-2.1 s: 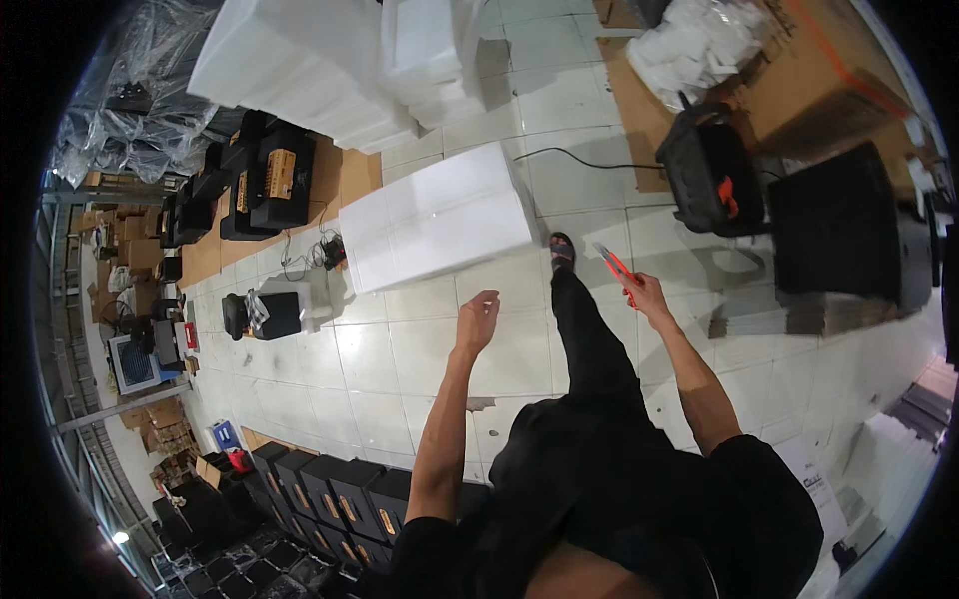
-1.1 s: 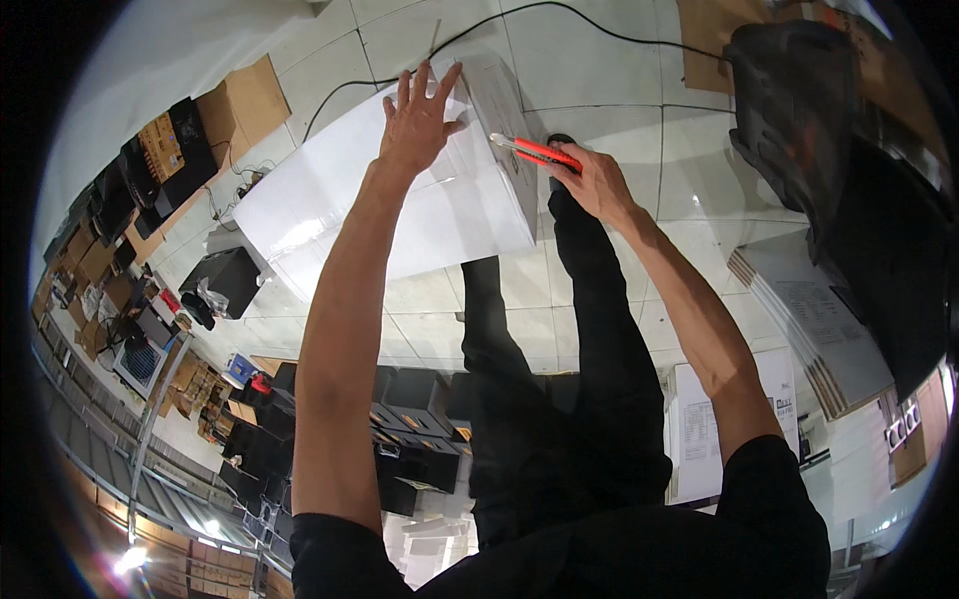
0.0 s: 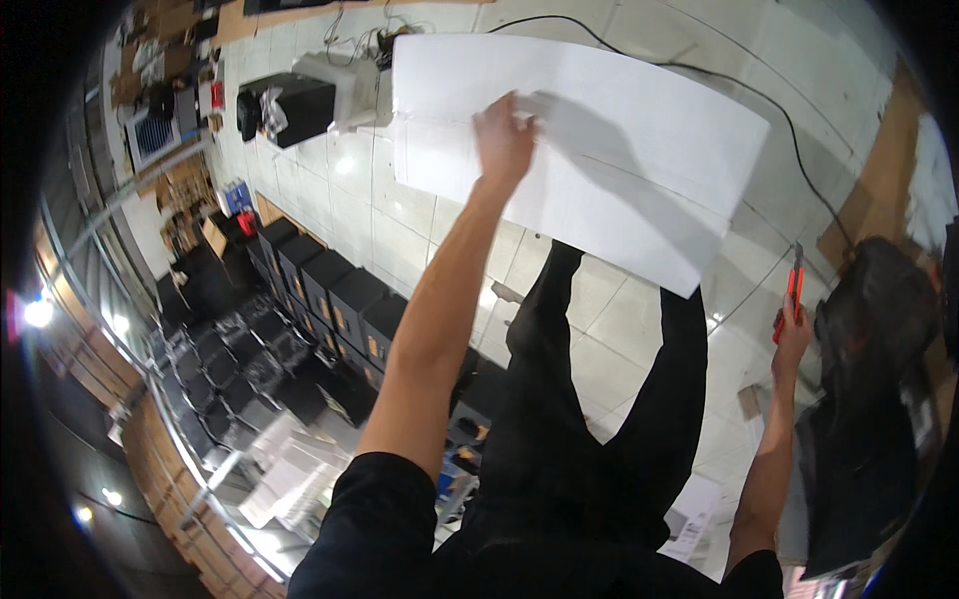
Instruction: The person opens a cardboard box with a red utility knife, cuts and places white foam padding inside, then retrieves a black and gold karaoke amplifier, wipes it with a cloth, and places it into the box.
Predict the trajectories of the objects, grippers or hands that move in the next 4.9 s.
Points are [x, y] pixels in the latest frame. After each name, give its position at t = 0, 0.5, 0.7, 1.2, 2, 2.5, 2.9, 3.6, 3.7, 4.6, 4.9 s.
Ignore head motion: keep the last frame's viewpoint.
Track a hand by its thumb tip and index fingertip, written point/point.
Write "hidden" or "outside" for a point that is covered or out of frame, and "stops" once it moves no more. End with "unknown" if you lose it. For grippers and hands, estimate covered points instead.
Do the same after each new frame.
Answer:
red utility knife: [793, 291] [486, 49] [396, 52] [403, 64] [409, 71] [406, 65] [415, 56] [408, 31] [408, 44] [409, 58] [407, 49]
white cardboard box: [577, 154] [542, 118] [527, 108] [494, 115] [493, 117] [495, 117] [499, 119] [495, 123] [492, 125] [505, 117] [502, 118]
left hand: [535, 122]/[513, 95] [439, 144]/[414, 142] [447, 133]/[420, 131] [438, 134]/[426, 130] [444, 134]/[427, 129] [450, 134]/[428, 129] [451, 135]/[430, 129] [447, 141]/[429, 135] [443, 140]/[428, 133] [453, 109]/[435, 106] [449, 114]/[434, 108]
right hand: [789, 294]/[783, 305] [488, 66]/[502, 49] [404, 45]/[391, 36] [393, 55]/[391, 61] [400, 66]/[400, 65] [396, 59]/[396, 61] [406, 48]/[404, 52] [396, 18]/[394, 24] [398, 31]/[396, 37] [396, 50]/[397, 53] [393, 41]/[394, 45]

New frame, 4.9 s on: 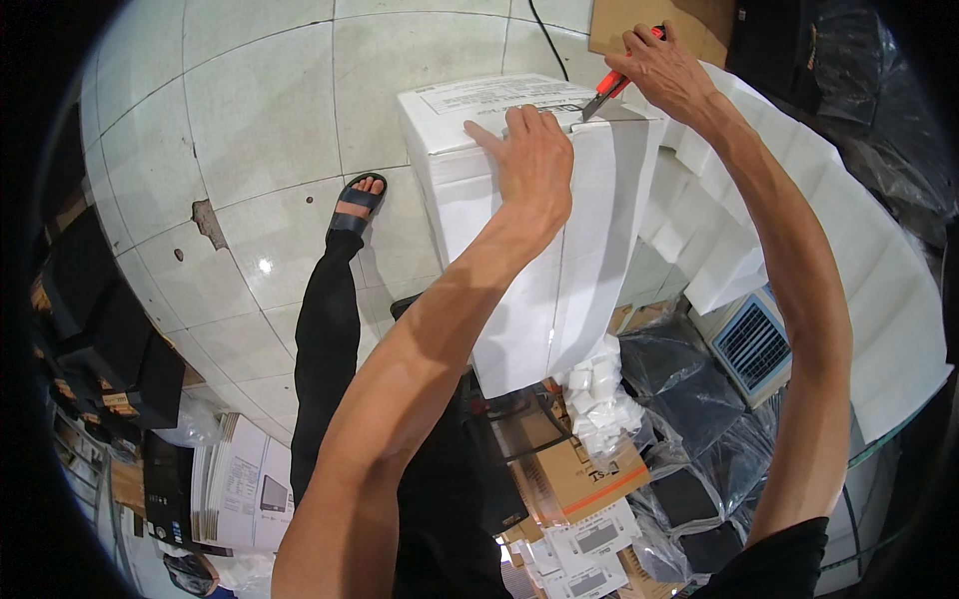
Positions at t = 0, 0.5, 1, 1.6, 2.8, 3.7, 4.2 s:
red utility knife: [614, 81] [672, 62] [624, 128] [594, 107] [582, 168] [558, 327] [544, 346]
white cardboard box: [539, 232] [538, 233] [544, 239] [542, 247] [526, 257] [531, 250] [502, 254]
left hand: [534, 166]/[537, 138] [541, 177]/[537, 139] [563, 180]/[545, 145] [563, 174]/[534, 136] [542, 151]/[523, 119] [531, 126]/[515, 97] [506, 71]/[506, 67]
right hand: [631, 65]/[626, 64] [672, 88]/[682, 71] [603, 132]/[615, 132] [573, 127]/[588, 123] [578, 196]/[587, 203] [556, 340]/[565, 343] [546, 360]/[553, 362]

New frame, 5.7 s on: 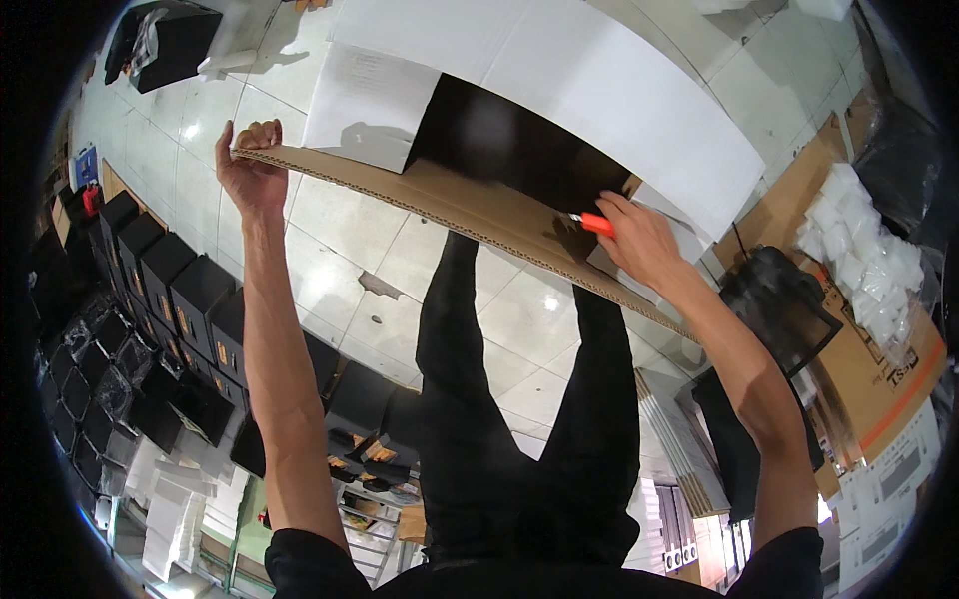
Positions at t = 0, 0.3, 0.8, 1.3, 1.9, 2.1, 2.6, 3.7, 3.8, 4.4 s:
red utility knife: [598, 225] [610, 219] [640, 215] [629, 219] [649, 219] [673, 225] [706, 230] [797, 277] [800, 272] [813, 283]
white cardboard box: [509, 150] [501, 151] [543, 153] [554, 157] [563, 158] [564, 160] [558, 158] [621, 161] stops
left hand: [228, 128]/[246, 152] [230, 145]/[246, 172] [343, 171]/[330, 202] [413, 175]/[417, 170] [422, 185]/[428, 177] [432, 194]/[438, 184] [413, 228]/[418, 228] [361, 222]/[368, 157] [369, 204]/[351, 140] [333, 156]/[339, 151]
right hand: [601, 233]/[607, 207] [609, 238]/[632, 231] [659, 221]/[663, 218] [646, 233]/[650, 218] [664, 228]/[669, 215] [679, 232]/[685, 219] [711, 238]/[717, 223] [785, 275]/[803, 259] [784, 272]/[802, 258] [796, 277]/[797, 282]

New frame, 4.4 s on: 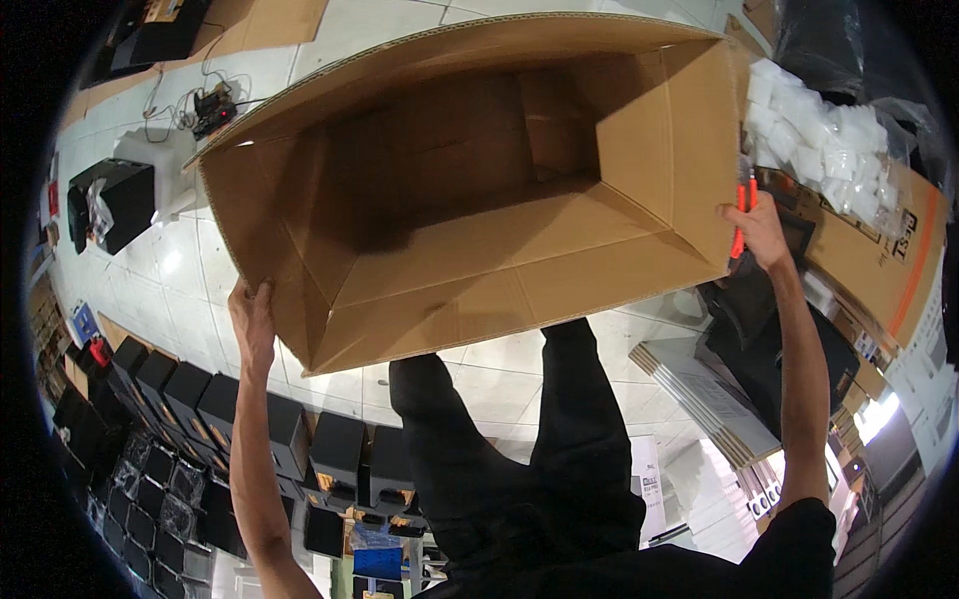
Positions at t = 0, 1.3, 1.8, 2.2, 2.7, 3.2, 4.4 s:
red utility knife: [745, 205] [690, 397] [615, 413] [566, 445] [716, 436] [639, 479] [537, 535]
white cardboard box: [479, 187] [462, 144] [462, 144] [462, 144] [462, 144] hidden hidden
left hand: [265, 280]/[271, 273] [439, 434]/[420, 401] [382, 296]/[382, 285] [407, 277]/[408, 264] [531, 308]/[511, 295] [689, 327]/[677, 315] [637, 500]/[637, 493]
right hand: [722, 208]/[727, 211] [677, 381]/[680, 381] [606, 419]/[608, 412] [557, 448]/[564, 441] [713, 440]/[711, 432] [643, 480]/[634, 474] [542, 534]/[534, 532]

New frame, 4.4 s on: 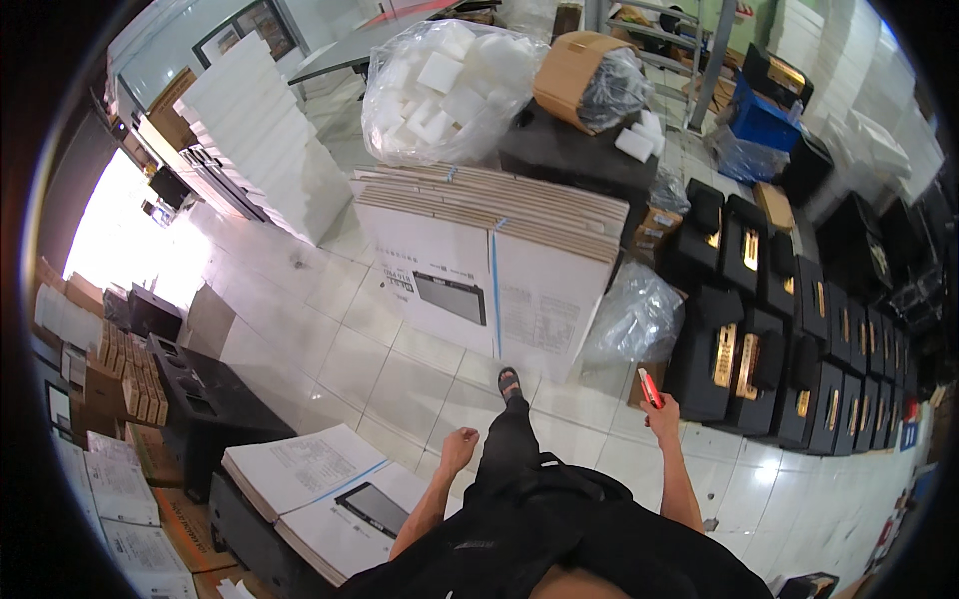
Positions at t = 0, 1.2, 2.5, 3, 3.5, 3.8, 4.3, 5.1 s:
red utility knife: [650, 391] [548, 157] [555, 158] [638, 200] [643, 209] [650, 212] [653, 203] [669, 210]
white foam corner piece: hidden hidden [500, 128] [553, 157] [575, 154] [584, 143] [591, 162] [592, 152]
left hand: [478, 434]/[475, 431] [469, 150]/[465, 150] [478, 134]/[460, 139] [541, 167]/[538, 181] [550, 150]/[532, 149] [560, 139]/[542, 135] [560, 140]/[545, 148] [622, 140]/[620, 140]
right hand: [646, 404]/[654, 400] [552, 161]/[558, 154] [556, 165]/[565, 165] [635, 204]/[637, 216] [641, 212]/[639, 225] [648, 213]/[645, 226] [652, 203]/[648, 216] [671, 210]/[663, 219]

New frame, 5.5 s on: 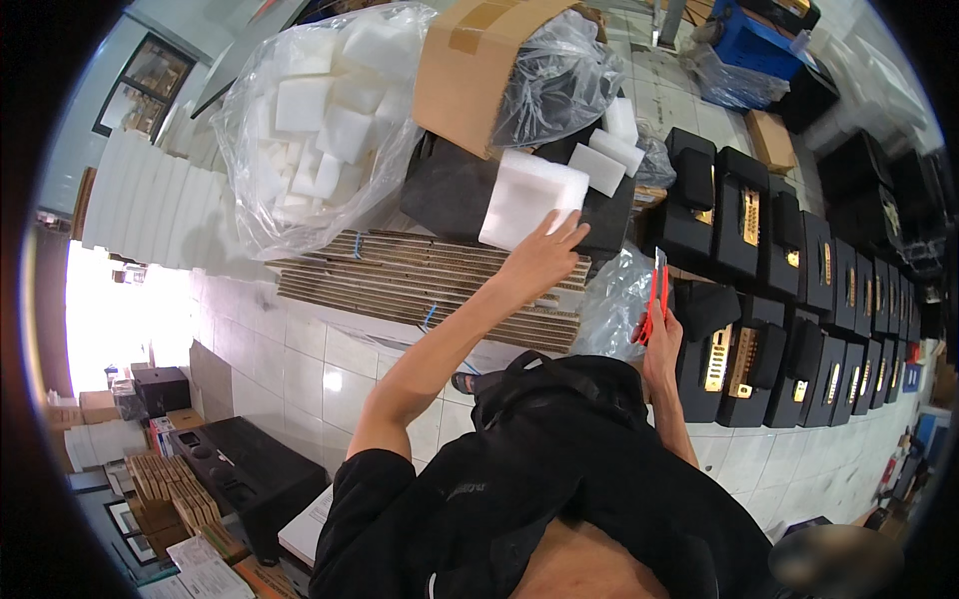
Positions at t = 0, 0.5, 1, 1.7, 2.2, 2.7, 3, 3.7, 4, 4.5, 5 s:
red utility knife: [656, 297] [637, 284] [631, 277] [595, 239] [590, 237] [587, 236] [588, 244] [597, 247] [597, 268] [607, 316] [606, 265]
white foam corner piece: [533, 202] [530, 204] [535, 196] [535, 197] [534, 197] [537, 198] [536, 197] [544, 199] [533, 212] [456, 224] [522, 194]
left hand: [561, 268]/[567, 260] [551, 253]/[535, 225] [558, 235]/[538, 207] [556, 233]/[535, 217] [554, 234]/[531, 218] [555, 234]/[532, 218] [554, 233]/[531, 218] [547, 253]/[519, 209] [521, 272]/[503, 241] [487, 269]/[463, 250] [541, 222]/[523, 184]
right hand: [657, 302]/[645, 311] [637, 298]/[627, 297] [634, 291]/[627, 311] [605, 268]/[619, 269] [603, 267]/[618, 269] [598, 264]/[613, 267] [601, 270]/[613, 272] [603, 271]/[616, 273] [604, 292]/[617, 292] [616, 337]/[624, 339] [611, 295]/[618, 289]

